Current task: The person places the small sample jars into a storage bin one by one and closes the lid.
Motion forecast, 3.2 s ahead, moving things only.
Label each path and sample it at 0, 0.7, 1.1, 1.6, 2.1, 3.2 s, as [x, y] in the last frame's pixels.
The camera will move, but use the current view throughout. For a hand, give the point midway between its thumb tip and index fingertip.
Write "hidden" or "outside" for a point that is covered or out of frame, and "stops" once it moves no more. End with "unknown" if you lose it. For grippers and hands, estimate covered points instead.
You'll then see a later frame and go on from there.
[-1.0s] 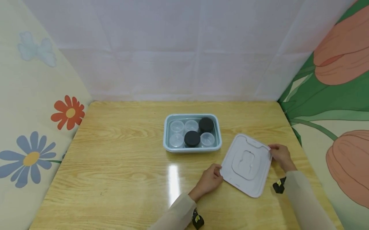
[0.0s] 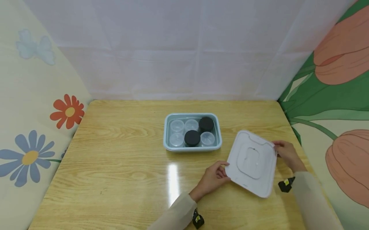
white square plastic lid: [251, 163] [254, 159] [253, 158] [252, 155] [249, 149] [238, 135]
left hand: [223, 172] [224, 170] [223, 167] [221, 164] [215, 158] [200, 145]
right hand: [267, 144] [269, 139] [267, 137] [267, 135] [267, 131] [263, 118]

